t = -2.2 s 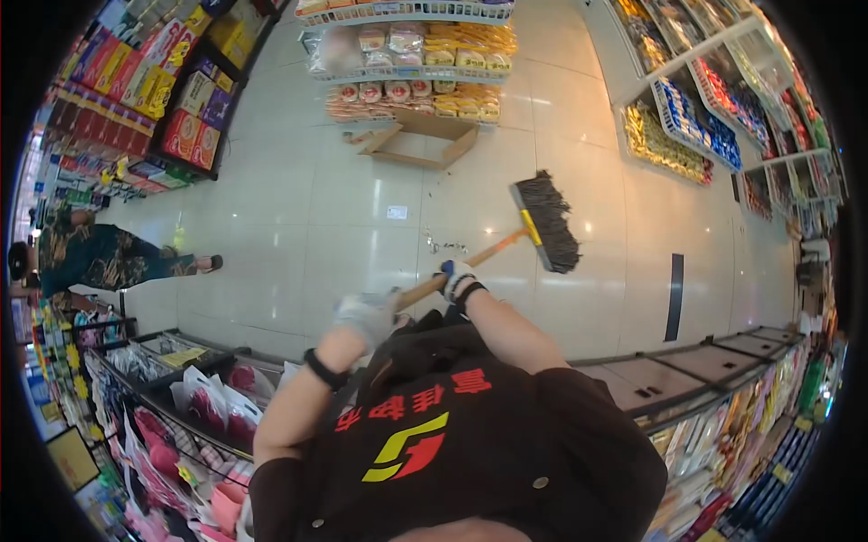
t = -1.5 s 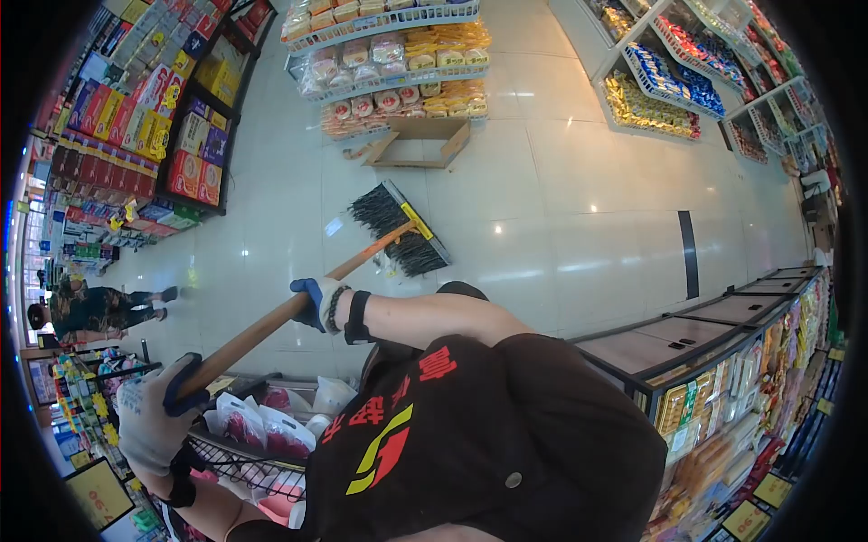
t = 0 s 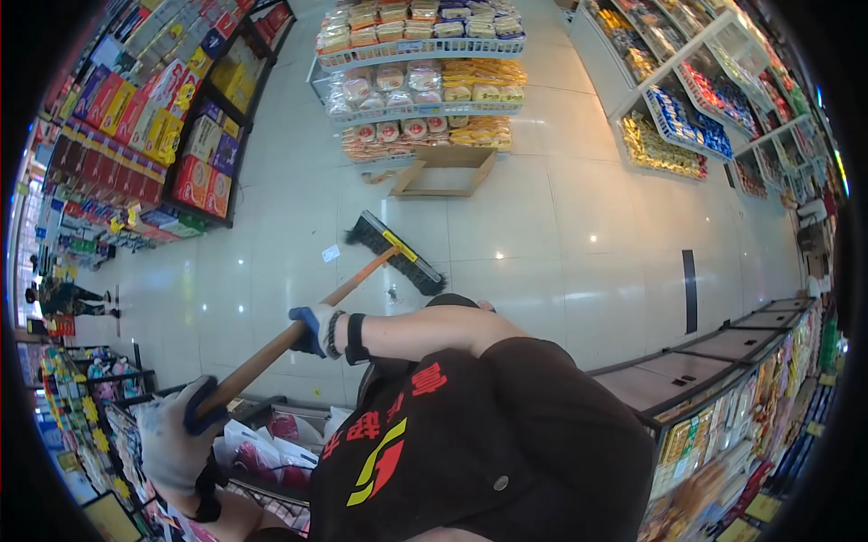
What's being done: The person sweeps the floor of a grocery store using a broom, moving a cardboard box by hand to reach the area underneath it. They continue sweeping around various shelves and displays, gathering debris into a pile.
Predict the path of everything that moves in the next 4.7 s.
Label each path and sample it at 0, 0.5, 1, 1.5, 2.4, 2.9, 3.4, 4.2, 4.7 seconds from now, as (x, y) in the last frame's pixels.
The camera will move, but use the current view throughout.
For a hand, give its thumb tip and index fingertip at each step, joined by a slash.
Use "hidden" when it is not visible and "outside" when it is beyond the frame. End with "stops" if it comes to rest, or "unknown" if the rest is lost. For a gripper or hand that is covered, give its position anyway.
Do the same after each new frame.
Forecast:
wooden-handled push broom: (361, 276) (375, 190) (411, 125) (465, 91) (464, 94) (490, 68) (494, 101) hidden hidden
left hand: (224, 418)/(206, 381) (251, 185)/(241, 177) (321, 66)/(307, 61) (423, 22)/(413, 15) (417, 23)/(405, 13) (474, 16)/(463, 8) (453, 22)/(441, 16) unknown
right hand: (292, 309)/(294, 323) (505, 203)/(498, 207) (603, 191)/(604, 192) (619, 285)/(617, 284) (616, 250)/(614, 251) (596, 290)/(596, 290) (581, 254)/(583, 258) unknown

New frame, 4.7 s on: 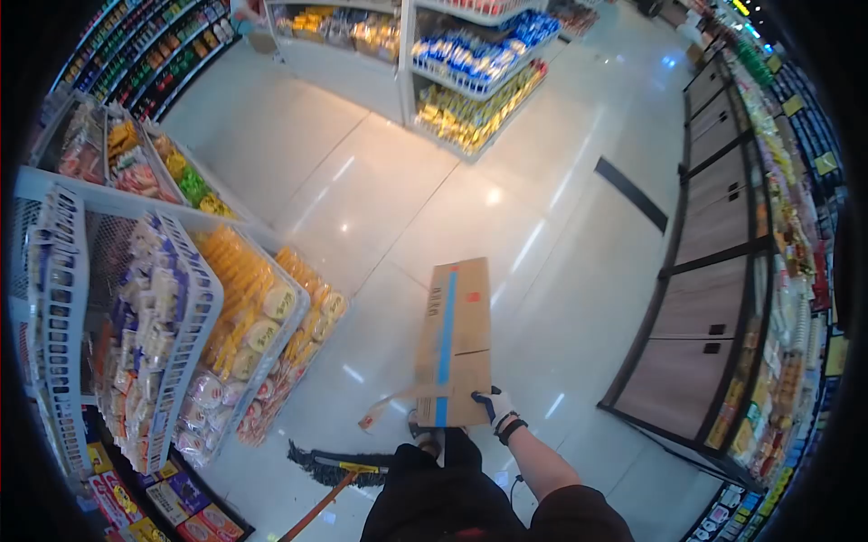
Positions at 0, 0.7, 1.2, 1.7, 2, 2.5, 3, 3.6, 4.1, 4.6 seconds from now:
wooden-handled push broom: hidden outside outside outside outside (426, 426) (370, 504) outside outside outside

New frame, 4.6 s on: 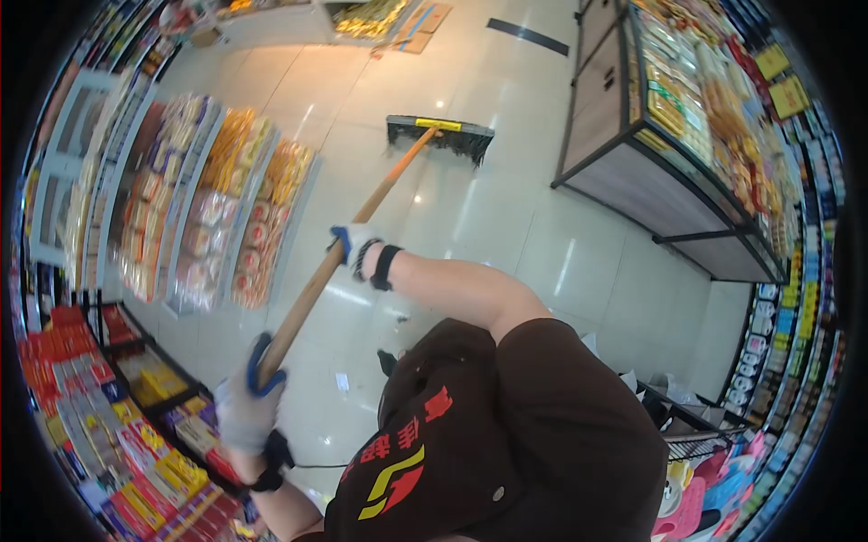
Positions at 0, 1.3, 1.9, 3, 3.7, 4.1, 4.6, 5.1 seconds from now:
wooden-handled push broom: (389, 183) (505, 238) (468, 292) (417, 415) (644, 250) (624, 213) (569, 224) (501, 205)
left hand: (280, 377)/(263, 342) (465, 361)/(455, 331) (387, 435)/(381, 399) outside/(225, 536) (619, 259)/(615, 240) (587, 216)/(577, 200) (480, 250)/(474, 230) (306, 222)/(310, 204)
right hand: (332, 227)/(332, 235) (464, 288)/(465, 289) (423, 310)/(429, 314) (351, 387)/(352, 391) (605, 244)/(603, 248) (574, 213)/(571, 215) (511, 235)/(509, 235) (446, 218)/(442, 224)

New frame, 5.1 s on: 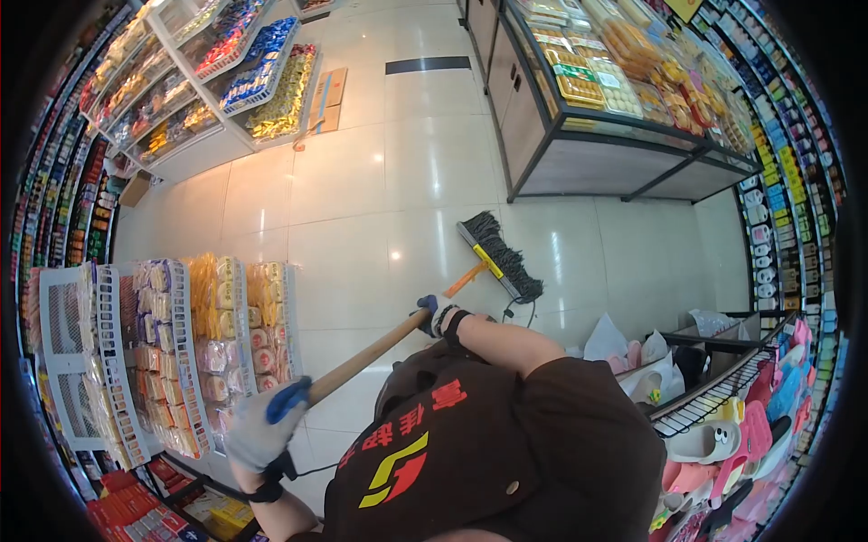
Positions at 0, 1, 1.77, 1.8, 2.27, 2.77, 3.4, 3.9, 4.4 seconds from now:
wooden-handled push broom: (458, 285) (438, 56) (450, 118) (448, 124) (430, 265) (455, 301) (441, 411) outside outside
left hand: (305, 405)/(300, 384) (376, 125)/(371, 128) (421, 186)/(397, 179) (422, 192)/(395, 184) (404, 365)/(388, 336) (423, 397)/(406, 381) (420, 522)/(412, 503) outside outside
right hand: (420, 300)/(419, 306) (404, 102)/(406, 106) (434, 143)/(436, 147) (431, 150)/(433, 153) (404, 286)/(405, 292) (415, 305)/(416, 308) (419, 426)/(418, 428) (389, 527)/(390, 527) outside

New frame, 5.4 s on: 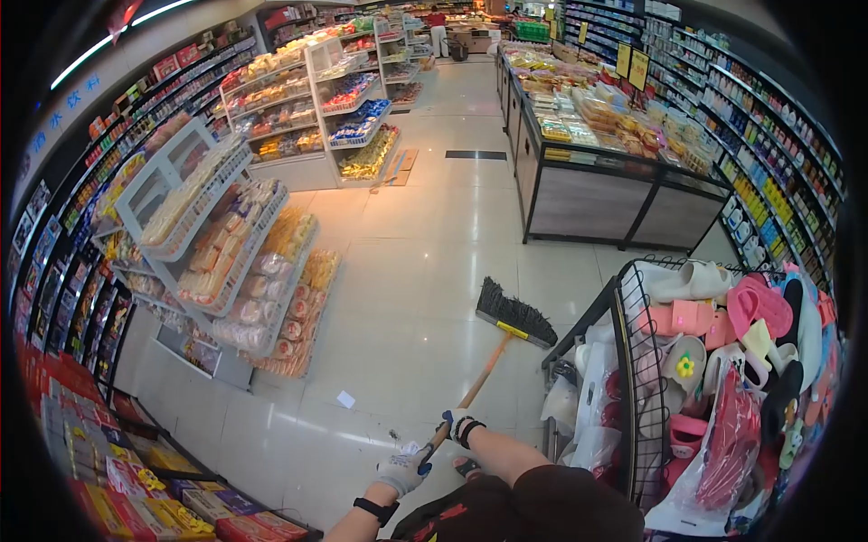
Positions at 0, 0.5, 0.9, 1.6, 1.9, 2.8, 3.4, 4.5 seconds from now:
wooden-handled push broom: (486, 371) (412, 504) outside outside (232, 533) outside outside outside
left hand: (429, 465)/(429, 447) outside outside unknown
right hand: (445, 413)/(445, 415) (389, 508)/(394, 510) outside outside outside outside outside outside

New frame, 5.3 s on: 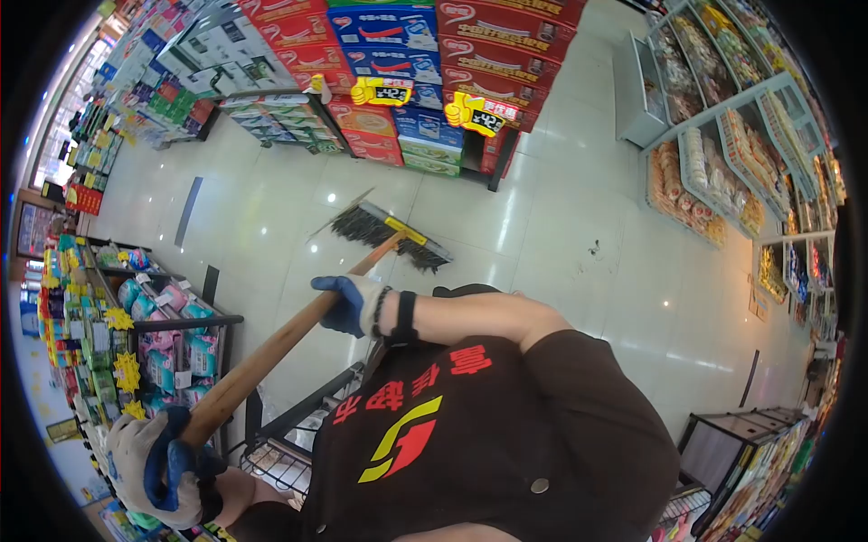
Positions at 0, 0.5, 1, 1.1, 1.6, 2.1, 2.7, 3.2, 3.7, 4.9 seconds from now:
wooden-handled push broom: (368, 263) (460, 218) (373, 198) (339, 188) (232, 179) (224, 176) (512, 201) (644, 239) (605, 259) (384, 251)
left hand: (174, 453)/(157, 420) (264, 250)/(262, 223) (252, 230)/(247, 222) (226, 229)/(223, 220) (150, 232)/(147, 224) (89, 237)/(91, 225) (271, 128)/(288, 117) (568, 263)/(574, 239) (533, 254)/(531, 235) (174, 234)/(188, 224)
right hand: (315, 282)/(321, 302) (420, 228)/(417, 235) (353, 215)/(354, 218) (325, 209)/(324, 211) (226, 205)/(226, 211) (194, 202)/(196, 213) (443, 166)/(438, 175) (619, 230)/(617, 232) (559, 251)/(556, 254) (332, 232)/(332, 234)

